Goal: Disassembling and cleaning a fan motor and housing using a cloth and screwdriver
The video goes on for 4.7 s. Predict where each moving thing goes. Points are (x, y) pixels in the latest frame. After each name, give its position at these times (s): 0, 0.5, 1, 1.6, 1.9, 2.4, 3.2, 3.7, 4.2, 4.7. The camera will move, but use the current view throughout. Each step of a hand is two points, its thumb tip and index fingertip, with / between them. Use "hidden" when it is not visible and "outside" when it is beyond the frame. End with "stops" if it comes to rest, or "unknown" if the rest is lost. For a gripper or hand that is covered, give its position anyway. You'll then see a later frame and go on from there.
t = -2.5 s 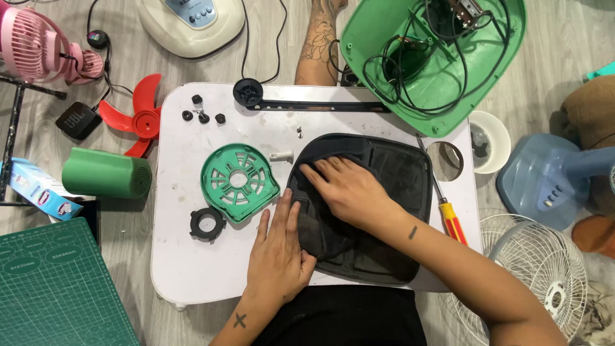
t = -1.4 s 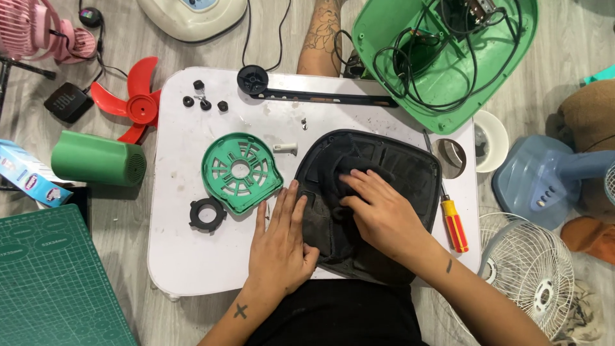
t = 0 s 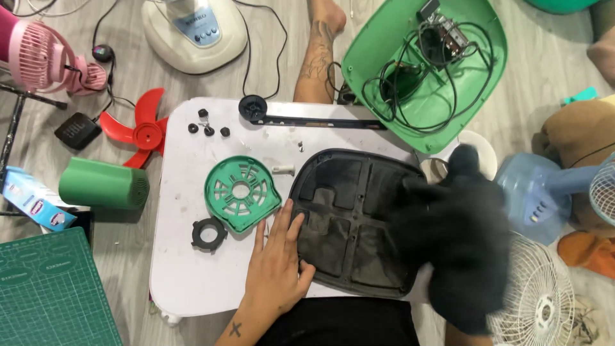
black cleaning cloth: (456, 235) (343, 219) (340, 214) (345, 213) (339, 209) (415, 222) (352, 212) (357, 215) (352, 210) (359, 215)
black plastic fan base plate: (357, 221) (359, 220) (357, 215) (359, 212) (359, 204) (362, 206) (361, 206) (363, 208) stops
left hand: (304, 264)/(299, 212) (336, 283)/(301, 212) (330, 272)/(296, 210) (319, 268)/(297, 211) (325, 270)/(298, 211) (329, 267)/(296, 212) (331, 267)/(295, 214) (332, 267)/(296, 214) (329, 267)/(297, 213) (327, 265)/(292, 212)
right hand: (369, 222)/(356, 213) (330, 245)/(323, 233) (325, 257)/(318, 246) (328, 258)/(325, 244) (330, 230)/(334, 223) (361, 264)/(362, 225) (332, 211)/(339, 216) (331, 229)/(340, 216) (326, 217)/(331, 190) (331, 236)/(330, 221)

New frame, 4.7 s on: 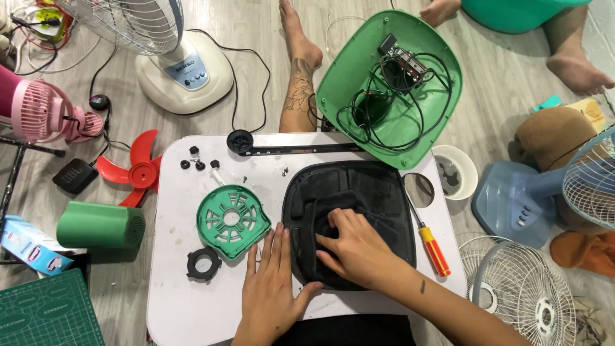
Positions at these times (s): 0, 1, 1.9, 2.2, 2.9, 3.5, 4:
black cleaning cloth: (346, 229) (344, 227) (408, 220) (441, 247) (399, 236) (408, 236) (370, 192)
right hand: (321, 252)/(319, 238) (312, 258)/(315, 242) (458, 217)/(442, 208) (465, 238)/(457, 216) (428, 219)/(411, 220) (449, 218)/(443, 208) (372, 213)/(360, 193)

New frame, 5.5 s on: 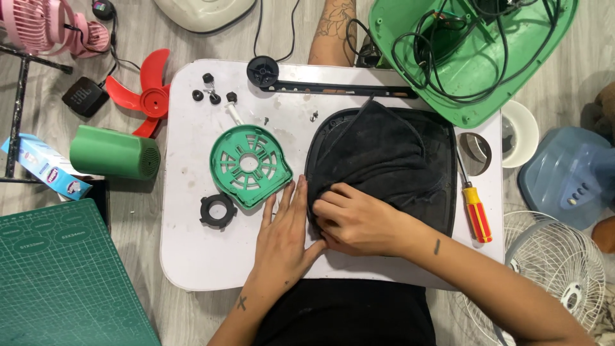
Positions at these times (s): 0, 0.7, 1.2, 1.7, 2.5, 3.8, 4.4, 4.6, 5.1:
black cleaning cloth: (373, 163) (458, 230) (392, 221) (413, 217) (444, 206) (441, 214) (550, 261) (474, 233) (460, 232)
left hand: (325, 243)/(303, 183) (338, 242)/(302, 186) (326, 240)/(309, 185) (334, 242)/(307, 188) stops
right hand: (323, 230)/(328, 223) (441, 241)/(472, 229) (342, 261)/(338, 244) (399, 255)/(396, 253) (380, 238)/(384, 228) (397, 271)/(390, 259) (580, 285)/(582, 289) (491, 278)/(483, 262) (397, 268)/(399, 259)

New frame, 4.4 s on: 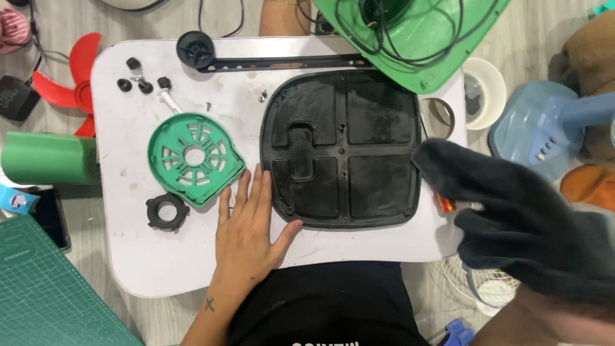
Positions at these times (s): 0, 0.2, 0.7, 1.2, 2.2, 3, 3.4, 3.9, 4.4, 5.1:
black cleaning cloth: (519, 221) (445, 202) (430, 203) (418, 209) (417, 206) (454, 212) (492, 210) (418, 182) (396, 186) (469, 174)
black plastic fan base plate: (341, 151) (340, 151) (337, 150) (335, 148) (339, 146) (334, 147) (331, 153) (332, 154) (339, 157) (337, 179)
left hand: (299, 221)/(263, 173) (303, 225)/(261, 174) (303, 223)/(261, 172) (303, 222)/(260, 173) (305, 221)/(261, 172) (281, 212)/(257, 173) (277, 211)/(255, 170) (312, 224)/(265, 166) (313, 223)/(279, 169) (282, 219)/(267, 167)
right hand: (547, 243)/(549, 246) (461, 246)/(454, 231) (370, 246)/(371, 237) (344, 252)/(344, 236) (346, 246)/(341, 235) (512, 209)/(490, 206) (520, 220)/(524, 197) (382, 193)/(380, 158) (364, 199)/(349, 164) (502, 187)/(525, 179)

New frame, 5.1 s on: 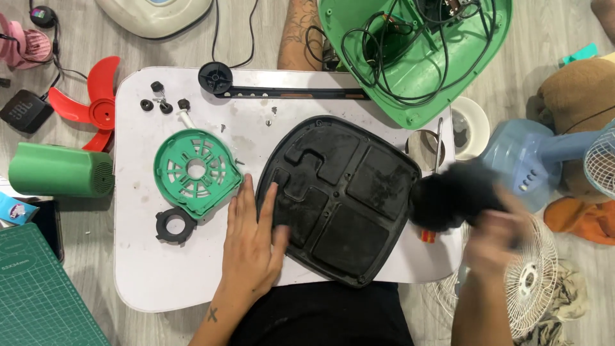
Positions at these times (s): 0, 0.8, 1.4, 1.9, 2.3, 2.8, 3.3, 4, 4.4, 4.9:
black cleaning cloth: (456, 197) (400, 177) (395, 180) (393, 179) (383, 171) (391, 167) (380, 171) (395, 175) (388, 167) (393, 166)
black plastic fan base plate: (336, 197) (334, 197) (333, 194) (332, 193) (329, 187) stops
left hand: (284, 234)/(273, 184) (320, 265)/(289, 190) (318, 264)/(290, 190) (318, 264)/(293, 192) (316, 255)/(293, 192) (318, 251)/(289, 190) (316, 251)/(288, 190) (316, 252)/(287, 189) (314, 255)/(285, 192) (311, 251)/(281, 190)
right hand: (486, 209)/(506, 201) (366, 199)/(352, 169) (354, 211)/(340, 181) (340, 213)/(328, 185) (324, 200)/(311, 174) (366, 205)/(367, 204) (329, 210)/(327, 193) (427, 203)/(402, 194) (350, 211)/(346, 180) (350, 197)/(340, 170)

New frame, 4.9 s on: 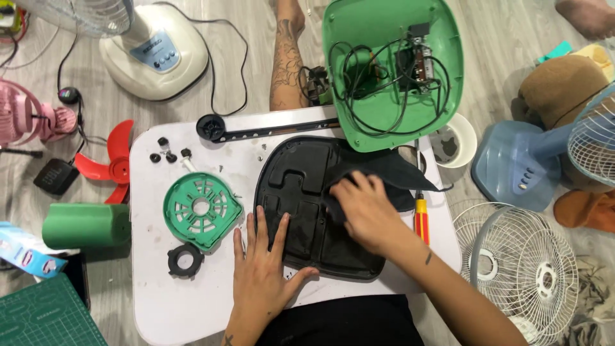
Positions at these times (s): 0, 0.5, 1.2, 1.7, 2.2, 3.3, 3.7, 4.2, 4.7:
black cleaning cloth: (382, 181) (392, 185) (437, 195) (402, 182) (397, 188) (521, 235) (506, 244) (487, 255) (413, 238)
black plastic fan base plate: (325, 205) (323, 205) (322, 203) (322, 203) (322, 202) (320, 202) (320, 213) (321, 216) (322, 219)
left hand: (318, 270)/(283, 215) (317, 270)/(282, 216) (316, 270)/(280, 214) (317, 270)/(282, 215) (315, 265)/(285, 214) (312, 267)/(285, 216) (280, 263)/(286, 214) (278, 267)/(275, 214) (280, 249)/(261, 211)
right hand: (347, 214)/(335, 191) (383, 234)/(380, 225) (477, 233)/(466, 223) (384, 228)/(386, 210) (379, 235)/(376, 217) (533, 279)/(598, 315) unknown

